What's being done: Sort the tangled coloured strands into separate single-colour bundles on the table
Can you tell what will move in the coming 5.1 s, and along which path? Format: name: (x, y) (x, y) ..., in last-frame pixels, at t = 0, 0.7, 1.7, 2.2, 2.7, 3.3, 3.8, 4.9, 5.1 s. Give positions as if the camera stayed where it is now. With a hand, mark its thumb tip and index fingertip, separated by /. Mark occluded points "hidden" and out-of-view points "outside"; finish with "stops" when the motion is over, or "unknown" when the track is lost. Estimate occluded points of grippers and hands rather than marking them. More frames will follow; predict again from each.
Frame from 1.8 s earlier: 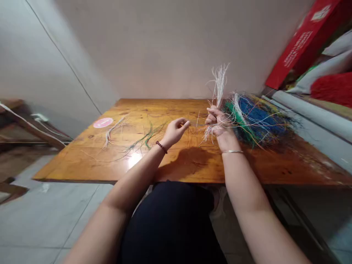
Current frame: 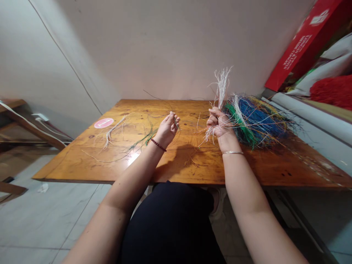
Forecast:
thin green strand: (171, 111) (171, 110) (151, 129) (150, 129) (148, 131) hidden hidden hidden hidden
left hand: (173, 112)/(174, 115) (173, 111)/(175, 114) (150, 129)/(147, 129) (151, 128)/(147, 130) (146, 131)/(143, 134) (144, 157)/(137, 160) (138, 166)/(134, 170) (137, 140)/(134, 145) (139, 137)/(137, 142)

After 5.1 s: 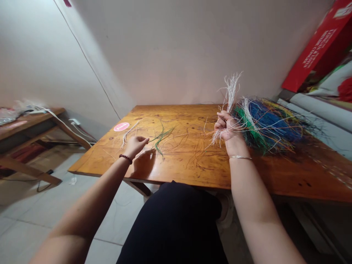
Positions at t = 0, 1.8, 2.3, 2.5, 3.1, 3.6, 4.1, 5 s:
bundle of white strands: (229, 109) (225, 109) (224, 109) (226, 109) (214, 112) (209, 114) (216, 113) (222, 111)
right hand: (216, 115)/(228, 120) (213, 117)/(226, 119) (213, 119)/(226, 119) (213, 118)/(226, 119) (203, 119)/(213, 120) (204, 124)/(210, 122) (204, 120)/(216, 120) (210, 117)/(223, 120)

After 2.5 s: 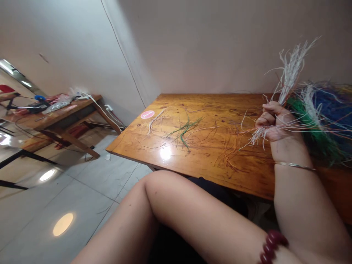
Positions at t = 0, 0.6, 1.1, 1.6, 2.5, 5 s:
bundle of white strands: (283, 98) (265, 102) (258, 105) (266, 103) (276, 102) (272, 103)
right hand: (259, 111)/(278, 113) (247, 110)/(260, 113) (248, 118)/(256, 115) (246, 113)/(261, 114) (255, 109)/(272, 114) (253, 109)/(269, 114)

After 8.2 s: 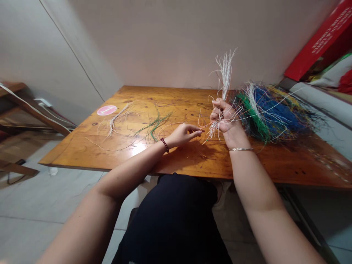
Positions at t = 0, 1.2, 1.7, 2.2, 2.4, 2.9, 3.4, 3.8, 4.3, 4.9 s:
bundle of white strands: (223, 97) (235, 95) (239, 94) (243, 95) (244, 95) (247, 95) (247, 95) (246, 96) (249, 94) (251, 95)
thin orange strand: (207, 128) (205, 138) (181, 116) (161, 91) (181, 96) (194, 119) (197, 121) (195, 121) (194, 131) (197, 135)
left hand: (203, 133)/(204, 132) (194, 135)/(193, 137) (176, 118)/(176, 122) (162, 98)/(165, 99) (175, 105)/(177, 107) (186, 120)/(187, 122) (185, 120)/(186, 122) (183, 120)/(183, 124) (184, 135)/(184, 139) (190, 140)/(189, 144)
right hand: (210, 102)/(222, 107) (222, 98)/(233, 105) (225, 97)/(235, 105) (230, 99)/(239, 105) (232, 99)/(241, 105) (233, 96)/(244, 105) (233, 97)/(243, 105) (233, 98)/(242, 105) (236, 97)/(244, 105) (237, 96)/(245, 104)

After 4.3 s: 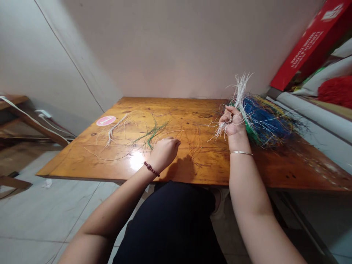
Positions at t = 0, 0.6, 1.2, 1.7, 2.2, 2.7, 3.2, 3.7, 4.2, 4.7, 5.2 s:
bundle of white strands: (237, 105) (238, 106) (232, 105) (218, 107) (218, 107) (218, 107) (218, 107) (217, 107) (217, 107) (218, 107) (220, 107)
left hand: (179, 143)/(179, 147) (185, 148)/(185, 151) (200, 128)/(197, 130) (208, 138)/(208, 135) (207, 138)/(205, 137) (204, 133)/(204, 135) (203, 137)/(205, 135) (205, 134)/(206, 136) (203, 133)/(204, 129) (205, 133)/(204, 130) (208, 138)/(203, 141)
right hand: (225, 107)/(233, 114) (226, 107)/(234, 113) (221, 107)/(229, 113) (206, 112)/(217, 116) stops

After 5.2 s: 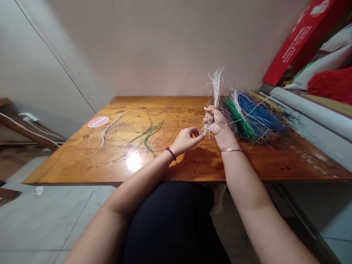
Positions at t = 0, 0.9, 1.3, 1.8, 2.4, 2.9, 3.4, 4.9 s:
left hand: (206, 135)/(200, 139) (201, 138)/(200, 138) (198, 138)/(202, 136) (205, 136)/(202, 137) (198, 132)/(196, 135) (199, 131)/(200, 129) (200, 134)/(199, 135) (199, 132)/(200, 132)

